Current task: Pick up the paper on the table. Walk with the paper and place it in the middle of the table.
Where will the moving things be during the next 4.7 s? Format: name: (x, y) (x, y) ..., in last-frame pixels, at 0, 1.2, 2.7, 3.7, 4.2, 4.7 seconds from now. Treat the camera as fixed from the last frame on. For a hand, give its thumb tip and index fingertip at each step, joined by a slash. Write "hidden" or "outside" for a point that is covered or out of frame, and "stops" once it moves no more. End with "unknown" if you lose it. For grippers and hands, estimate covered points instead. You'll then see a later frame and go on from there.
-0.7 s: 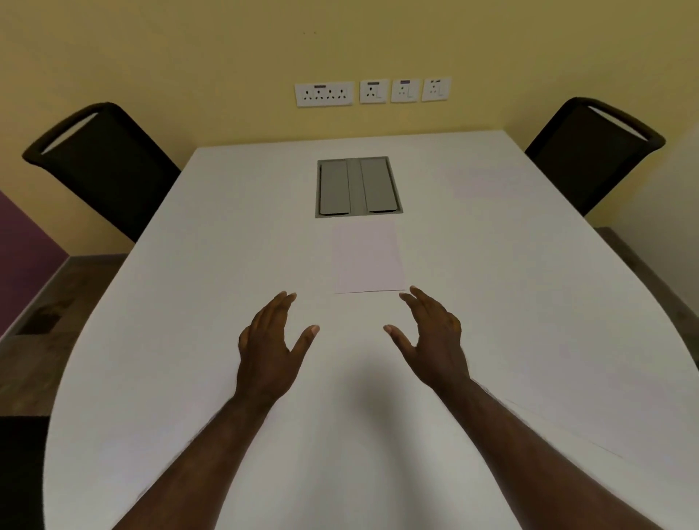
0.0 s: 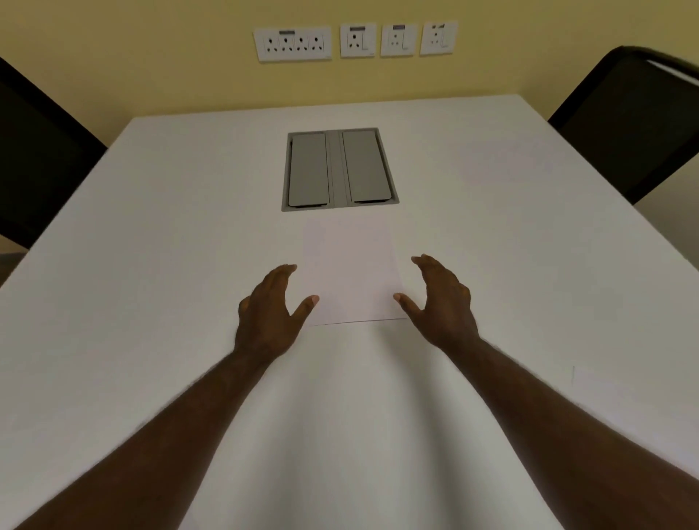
right hand: (399, 295)/(417, 259) (402, 272)/(399, 273) unknown

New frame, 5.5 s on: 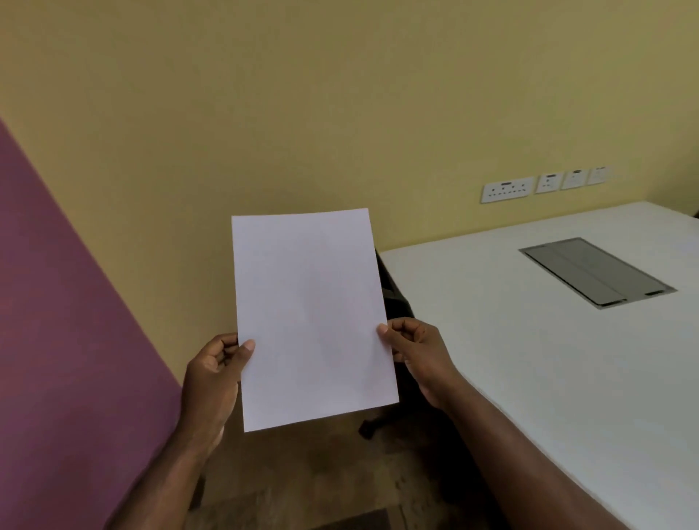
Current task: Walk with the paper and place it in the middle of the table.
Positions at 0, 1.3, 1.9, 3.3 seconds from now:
white sheet of paper: (312, 317) (435, 191) (485, 247) (471, 297)
left hand: (254, 338)/(255, 331) (406, 188)/(407, 185) (464, 236)/(463, 237) (453, 283)/(464, 280)
right hand: (381, 321)/(376, 331) (454, 215)/(451, 219) (493, 271)/(488, 273) (477, 314)/(492, 318)

